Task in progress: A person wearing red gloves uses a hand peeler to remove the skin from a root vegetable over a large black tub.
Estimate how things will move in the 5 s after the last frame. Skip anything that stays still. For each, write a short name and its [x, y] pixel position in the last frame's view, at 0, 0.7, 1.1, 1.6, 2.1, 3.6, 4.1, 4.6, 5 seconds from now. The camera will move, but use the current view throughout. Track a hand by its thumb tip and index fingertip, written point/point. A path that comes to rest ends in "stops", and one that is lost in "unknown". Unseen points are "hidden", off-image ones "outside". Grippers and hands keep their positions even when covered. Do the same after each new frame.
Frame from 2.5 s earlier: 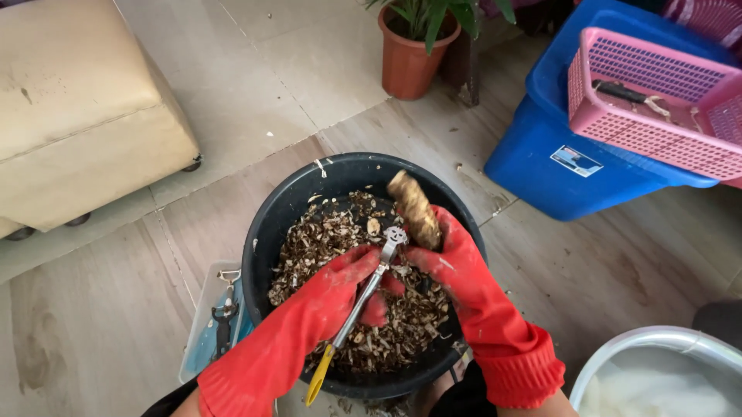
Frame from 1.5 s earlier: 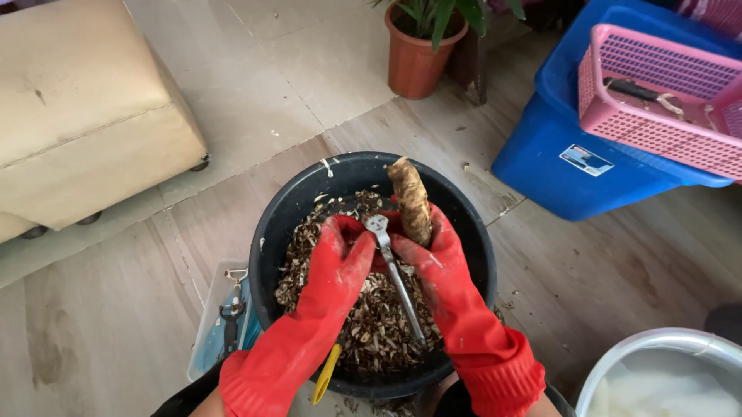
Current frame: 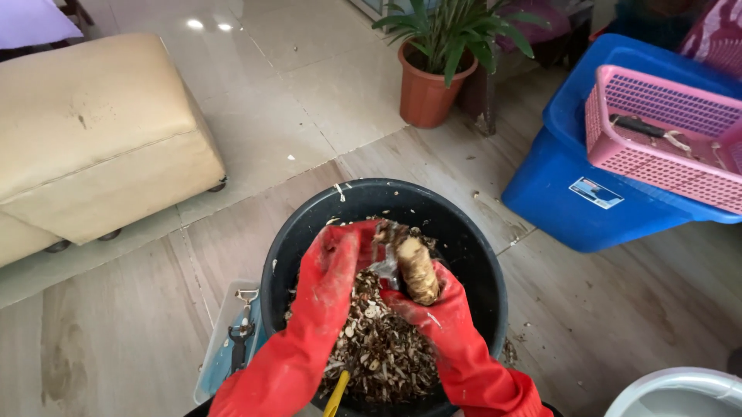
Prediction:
silver metal Y-peeler: [388, 265] [381, 259] [377, 256] [383, 252] hidden [412, 282] [413, 294] [399, 298] [399, 299]
left hand: [356, 236]/[369, 234] [379, 250]/[378, 240] [378, 248]/[365, 246] [357, 232]/[357, 242] [376, 257]/[386, 240] [356, 263]/[360, 236] [386, 248]/[376, 213] [372, 248]/[374, 212] [365, 258]/[377, 225]
right hand: [386, 302]/[400, 272] [419, 289]/[404, 267] [429, 299]/[411, 264] [424, 296]/[415, 265] [415, 300]/[412, 276] [408, 300]/[419, 282] [416, 293]/[399, 292] [400, 301]/[445, 299] [403, 303]/[434, 300]

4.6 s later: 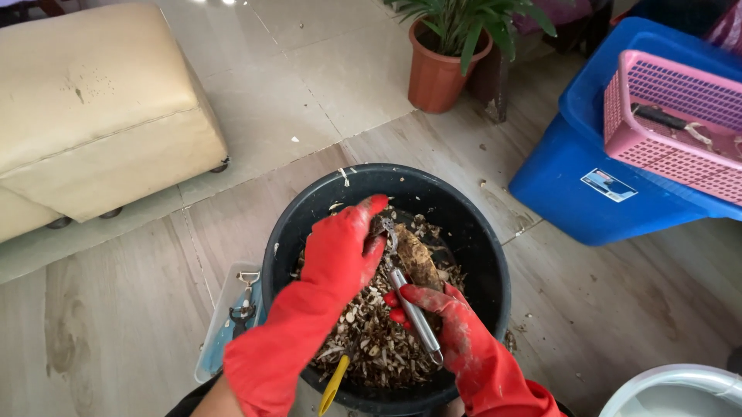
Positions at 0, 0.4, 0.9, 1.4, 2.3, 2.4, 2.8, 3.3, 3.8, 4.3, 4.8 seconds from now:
brown root vegetable: [419, 261] [417, 259] [443, 246] [461, 244] [447, 253] [447, 250] [463, 242] [458, 245] [457, 245] [463, 246] [439, 257]
silver metal Y-peeler: [405, 290] [406, 291] [429, 274] [444, 266] [429, 273] [430, 270] [445, 267] [436, 266] [438, 267] [438, 264] [418, 277]
yellow-handled peeler: [341, 368] [341, 368] [341, 368] [356, 318] [377, 291] [378, 291] [388, 298] [385, 290] [402, 297] [393, 302] [369, 328]
left hand: [379, 238]/[382, 200] [372, 248]/[385, 214] [361, 256]/[355, 234] [353, 330]/[349, 327] [375, 301]/[374, 285] [378, 302]/[379, 286] [386, 315]/[388, 283] [388, 303]/[391, 285] [404, 313]/[403, 289] [390, 315]/[393, 293] [384, 297]/[386, 289]
right hand: [406, 292]/[451, 291] [409, 295]/[440, 292] [422, 268]/[419, 268] [448, 262]/[428, 264] [421, 277]/[426, 268] [425, 276]/[426, 266] [448, 267]/[431, 264] [434, 273]/[432, 261] [440, 266]/[422, 268] [444, 265]/[435, 255] [420, 282]/[416, 268]

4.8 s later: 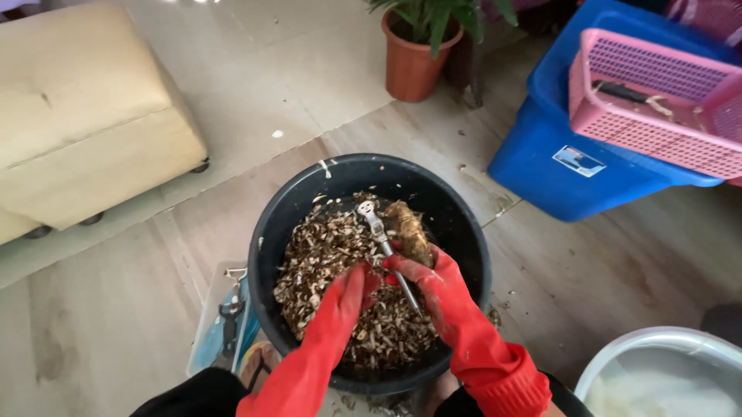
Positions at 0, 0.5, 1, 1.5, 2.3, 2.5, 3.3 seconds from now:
brown root vegetable: [409, 234] [401, 241] [403, 256] [391, 281] [394, 283] [398, 281] [402, 281]
silver metal Y-peeler: [391, 255] [346, 252] [368, 240] [358, 249] [374, 274] [371, 263] [355, 248]
yellow-handled peeler: [348, 308] [332, 331] stops
left hand: [362, 278]/[365, 271] [349, 241]/[365, 236] [356, 232]/[349, 263] [362, 238]/[330, 260] [373, 246]/[350, 257] [361, 241]/[345, 253] [352, 227]/[336, 254]
right hand: [392, 259]/[389, 246] [390, 267]/[395, 247] [394, 289]/[384, 250] [392, 317]/[380, 288] [389, 311]/[386, 272] [396, 316]/[385, 277] [412, 261]/[404, 290]

